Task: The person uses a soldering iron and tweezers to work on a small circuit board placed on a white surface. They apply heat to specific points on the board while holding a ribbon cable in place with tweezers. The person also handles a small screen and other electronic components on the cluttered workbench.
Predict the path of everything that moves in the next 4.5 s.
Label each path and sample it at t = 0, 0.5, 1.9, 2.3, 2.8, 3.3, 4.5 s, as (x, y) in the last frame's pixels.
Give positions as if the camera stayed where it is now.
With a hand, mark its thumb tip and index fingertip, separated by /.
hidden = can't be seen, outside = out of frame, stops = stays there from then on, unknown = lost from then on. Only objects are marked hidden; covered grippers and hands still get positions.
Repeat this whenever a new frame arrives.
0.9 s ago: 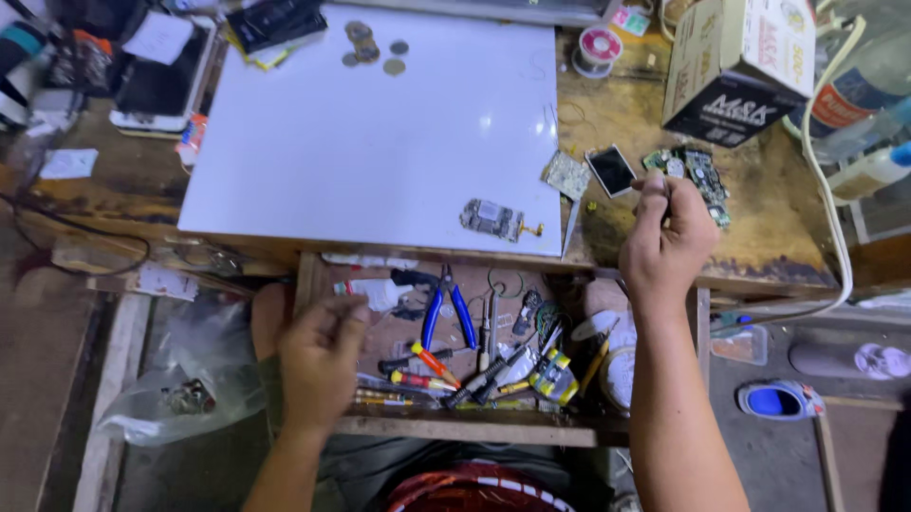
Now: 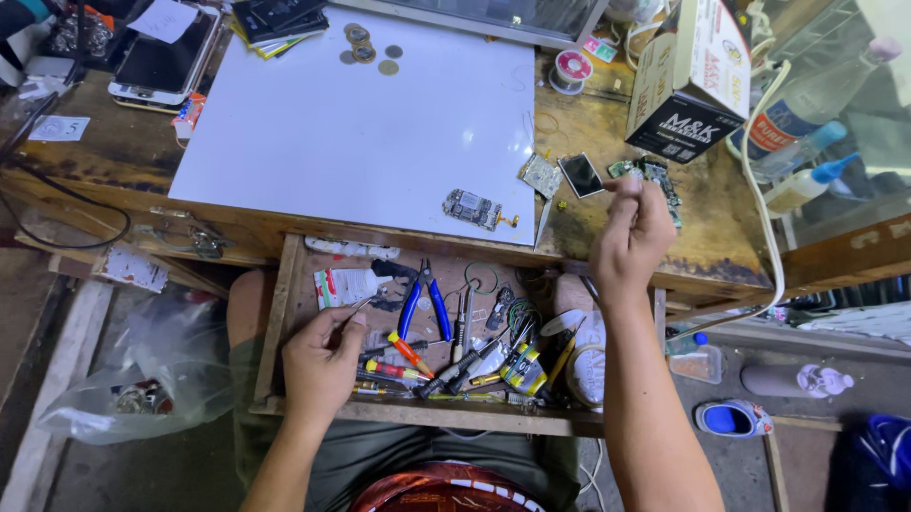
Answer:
small phone circuit board with attached screen: (473, 209) (473, 209) (452, 354) (446, 360) (449, 361) (448, 361) (446, 371)
metal tweezers: (356, 309) (421, 425) (363, 388) (395, 376) stops
left hand: (359, 319)/(358, 315) (419, 387)/(412, 355) (405, 374)/(389, 336) (433, 377)/(417, 326) (433, 374)/(419, 332) (431, 375)/(417, 336) (441, 385)/(419, 342)
right hand: (631, 186)/(611, 191) (392, 422)/(376, 375) (464, 377)/(468, 334) (458, 378)/(461, 338) (463, 376)/(461, 341) (460, 377)/(458, 341) (457, 385)/(448, 348)

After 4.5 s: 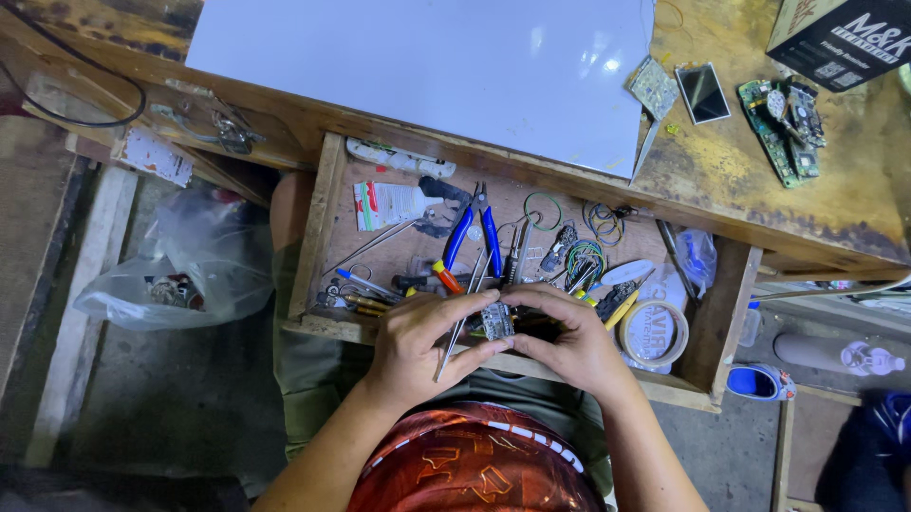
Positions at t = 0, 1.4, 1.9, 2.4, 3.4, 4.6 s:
small phone circuit board with attached screen: (495, 320) (504, 317) (507, 318) (514, 315) (506, 296) (496, 294)
metal tweezers: (454, 334) (455, 330) (460, 330) (452, 325) (446, 311) (425, 303)
left hand: (501, 346)/(487, 295) (493, 340)/(486, 287) (495, 340)/(490, 290) (486, 317)/(479, 302) (486, 327)/(475, 268) (471, 315)/(467, 267)
right hand: (511, 342)/(507, 300) (519, 340)/(526, 300) (520, 339)/(527, 290) (536, 337)/(531, 278) (540, 313)/(537, 281) (530, 324)/(533, 282)

